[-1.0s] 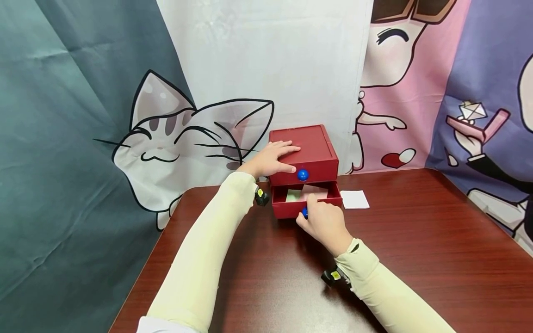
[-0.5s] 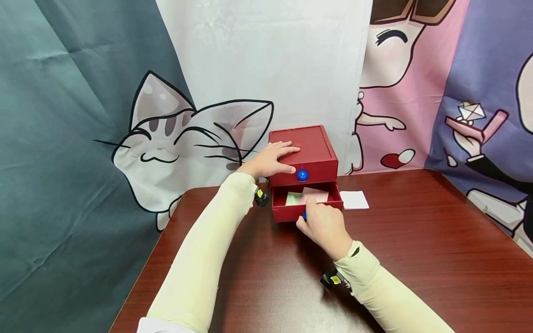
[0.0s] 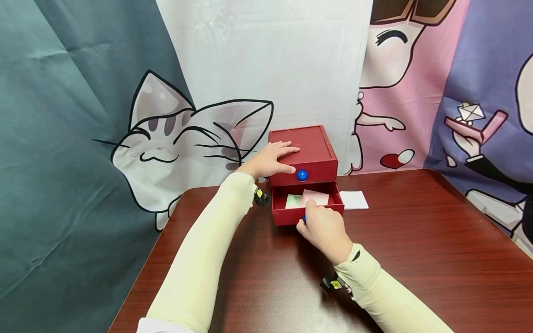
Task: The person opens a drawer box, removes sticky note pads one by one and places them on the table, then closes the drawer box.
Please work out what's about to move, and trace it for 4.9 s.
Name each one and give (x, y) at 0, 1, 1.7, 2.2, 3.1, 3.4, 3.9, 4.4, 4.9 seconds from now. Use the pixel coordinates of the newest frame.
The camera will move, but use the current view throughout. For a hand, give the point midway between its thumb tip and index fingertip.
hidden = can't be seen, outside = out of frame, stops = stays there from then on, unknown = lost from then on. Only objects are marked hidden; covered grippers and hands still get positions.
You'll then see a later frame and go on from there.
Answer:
pale pink sticky note pad: (316, 198) (316, 198) (316, 198) (316, 198) (313, 205) (315, 204) (316, 203) (311, 190) (324, 174)
right hand: (307, 220) (307, 225) (308, 210) (302, 202) (307, 210) (306, 211) (310, 205) (304, 196) (325, 177)

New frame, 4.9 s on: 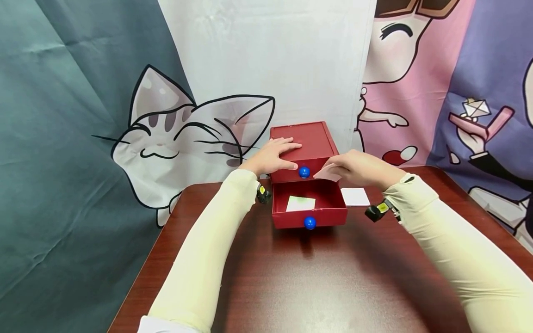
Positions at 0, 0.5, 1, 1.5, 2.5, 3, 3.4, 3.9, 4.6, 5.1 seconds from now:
pale pink sticky note pad: (329, 173) (353, 169) (373, 170) (382, 172) (384, 196) (388, 199) (388, 197) stops
right hand: (328, 174) (353, 165) (372, 168) (378, 175) (381, 201) (381, 206) (382, 201) (381, 199) stops

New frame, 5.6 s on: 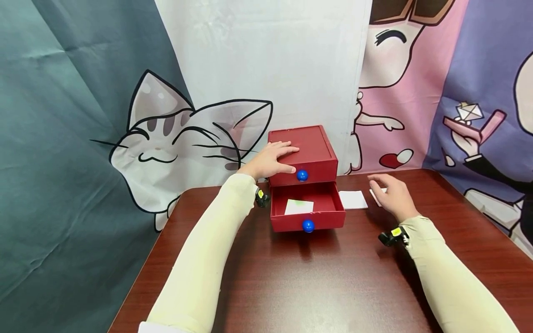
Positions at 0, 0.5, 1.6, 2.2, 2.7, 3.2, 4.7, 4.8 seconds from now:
pale green sticky note pad: (299, 207) (299, 207) (298, 208) (299, 202) (300, 199) (307, 193) (359, 185) (360, 189)
right hand: (371, 180) (316, 193) (297, 216) (299, 208) (298, 203) (305, 197) (363, 185) (363, 189)

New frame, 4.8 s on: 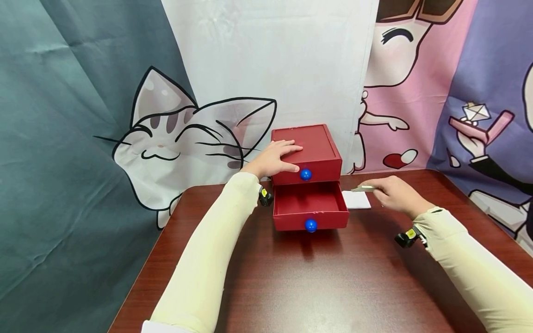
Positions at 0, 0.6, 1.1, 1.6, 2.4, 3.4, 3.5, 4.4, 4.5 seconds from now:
red drawer with blue knob: (311, 214) (311, 214) (311, 214) (311, 214) (311, 214) (311, 212) (310, 212) (309, 204) (309, 202)
pale green sticky note pad: (364, 189) (362, 219) (364, 224) (366, 229) (365, 229) (372, 228) stops
right hand: (367, 189) (363, 219) (364, 227) (360, 235) (360, 232) (334, 202) (334, 201) (328, 194) (328, 193)

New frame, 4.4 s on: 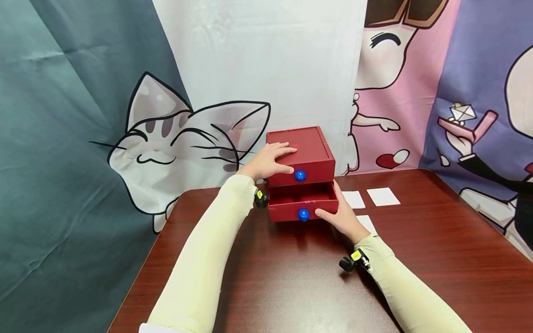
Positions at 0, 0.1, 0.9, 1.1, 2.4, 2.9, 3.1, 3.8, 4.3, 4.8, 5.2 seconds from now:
red drawer with blue knob: (303, 204) (303, 202) (302, 195) stops
right hand: (322, 194) (322, 193) (323, 188) (322, 187) (324, 192) (308, 206) (304, 210) (301, 213) stops

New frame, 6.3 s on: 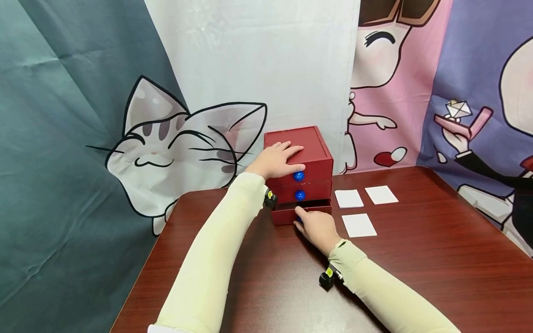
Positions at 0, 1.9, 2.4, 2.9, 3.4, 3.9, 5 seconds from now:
red drawer with blue knob: (301, 216) (303, 220) (304, 222) (304, 224) (304, 225) stops
right hand: (298, 220) (300, 229) (300, 231) (301, 233) (301, 234) (302, 236) (304, 238)

